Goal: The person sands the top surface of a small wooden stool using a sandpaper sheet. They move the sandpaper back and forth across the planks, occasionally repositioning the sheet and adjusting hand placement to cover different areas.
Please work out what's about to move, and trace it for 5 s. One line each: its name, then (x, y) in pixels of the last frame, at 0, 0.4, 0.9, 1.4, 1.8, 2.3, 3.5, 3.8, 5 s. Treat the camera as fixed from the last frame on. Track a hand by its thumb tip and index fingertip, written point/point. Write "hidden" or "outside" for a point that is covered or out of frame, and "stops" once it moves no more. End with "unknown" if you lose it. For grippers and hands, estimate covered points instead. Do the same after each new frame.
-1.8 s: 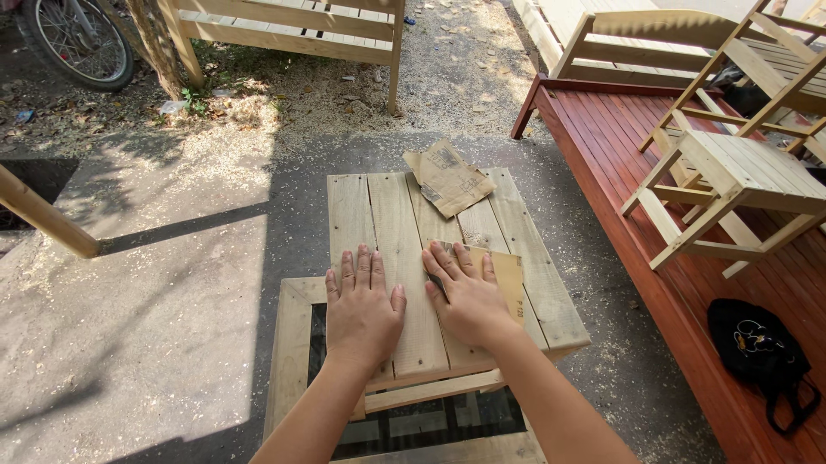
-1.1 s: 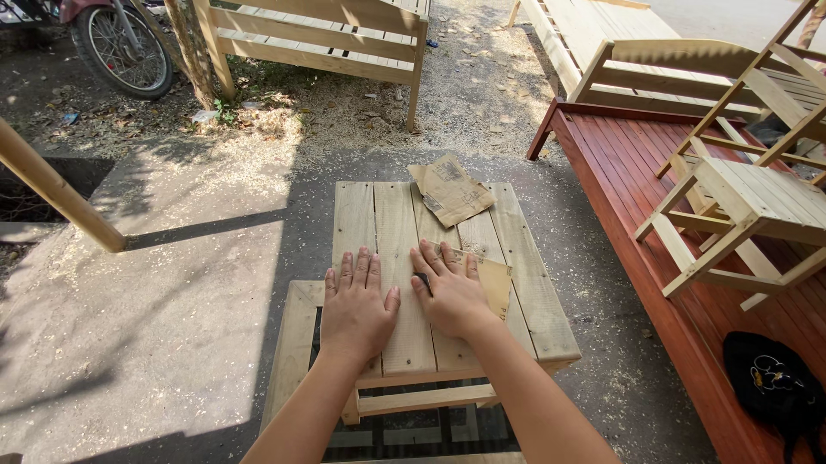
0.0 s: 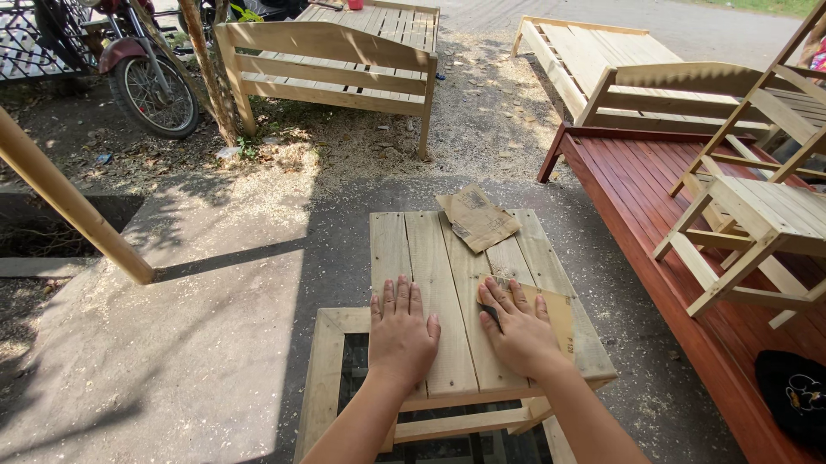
tan sandpaper sheet: (532, 321) (550, 350) (547, 340) (551, 338) (559, 312) (553, 307) (538, 286) (560, 342) (558, 300)
left hand: (432, 315)/(410, 282) (424, 309)/(403, 277) (439, 311)/(405, 282) (444, 313)/(411, 280) (443, 312)/(413, 280) (483, 321)/(453, 287) (497, 325)/(471, 285) (498, 326)/(472, 286) (497, 318)/(472, 280)
right hand: (482, 320)/(481, 287) (500, 358)/(492, 322) (498, 350)/(490, 316) (505, 348)/(497, 314) (511, 312)/(509, 282) (521, 307)/(525, 279) (524, 297)/(538, 268) (547, 368)/(557, 325) (518, 301)/(525, 270)

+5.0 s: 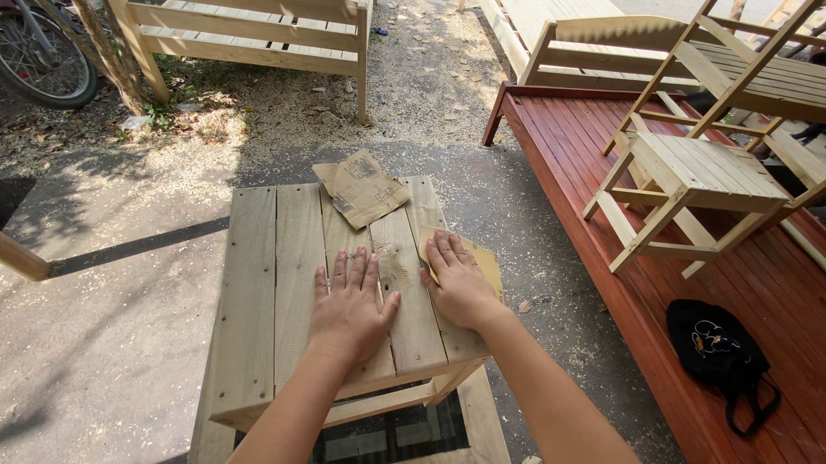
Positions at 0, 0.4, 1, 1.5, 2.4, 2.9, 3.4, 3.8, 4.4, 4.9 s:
tan sandpaper sheet: (465, 268) (452, 264) (470, 307) (464, 297) (487, 352) (496, 374) (468, 323) (448, 292) (464, 320) (476, 317)
right hand: (423, 272)/(433, 239) (433, 275)/(443, 242) (459, 325)/(470, 284) (445, 305)/(453, 268) (467, 334)/(477, 295) (483, 353)/(486, 322) (453, 337)/(468, 296) (429, 305)/(445, 266) (433, 337)/(441, 293) (432, 329)/(430, 292)

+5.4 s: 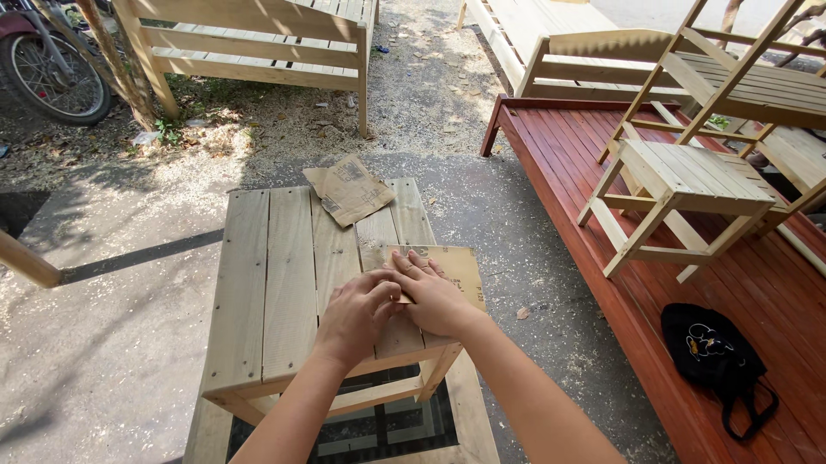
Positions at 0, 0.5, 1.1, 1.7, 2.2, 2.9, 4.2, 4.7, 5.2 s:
tan sandpaper sheet: (436, 276) (427, 275) (422, 263) (426, 280) (422, 243) (427, 284) (449, 301) (429, 245) (448, 275)
left hand: (396, 305)/(398, 288) (382, 295)/(381, 281) (381, 297)/(364, 269) (387, 298)/(367, 263) (387, 300)/(368, 266) (387, 298)/(365, 264) (375, 293)/(355, 258) stops
right hand: (398, 301)/(385, 265) (405, 304)/(389, 262) (409, 278)/(424, 245) (418, 304)/(427, 266) (408, 263)/(419, 233) (418, 307)/(425, 269) (407, 321)/(409, 279) (381, 242)/(393, 213) (400, 285)/(407, 252)

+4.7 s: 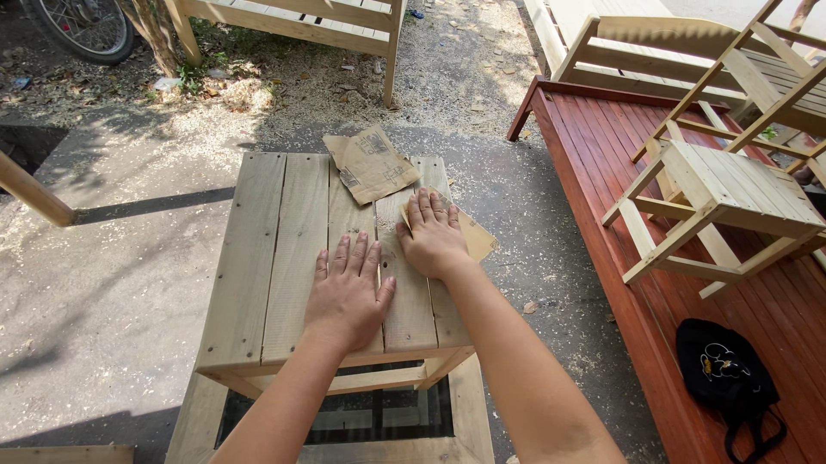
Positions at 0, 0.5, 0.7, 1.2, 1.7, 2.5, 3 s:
tan sandpaper sheet: (449, 232) (467, 267) (455, 233) (455, 263) (472, 318) (447, 256) (453, 295)
right hand: (400, 224)/(415, 194) (415, 272)/(425, 237) (407, 227)/(422, 196) (406, 265)/(416, 229) (423, 336)/(432, 287) (429, 263)/(448, 230) (438, 320)/(453, 277)

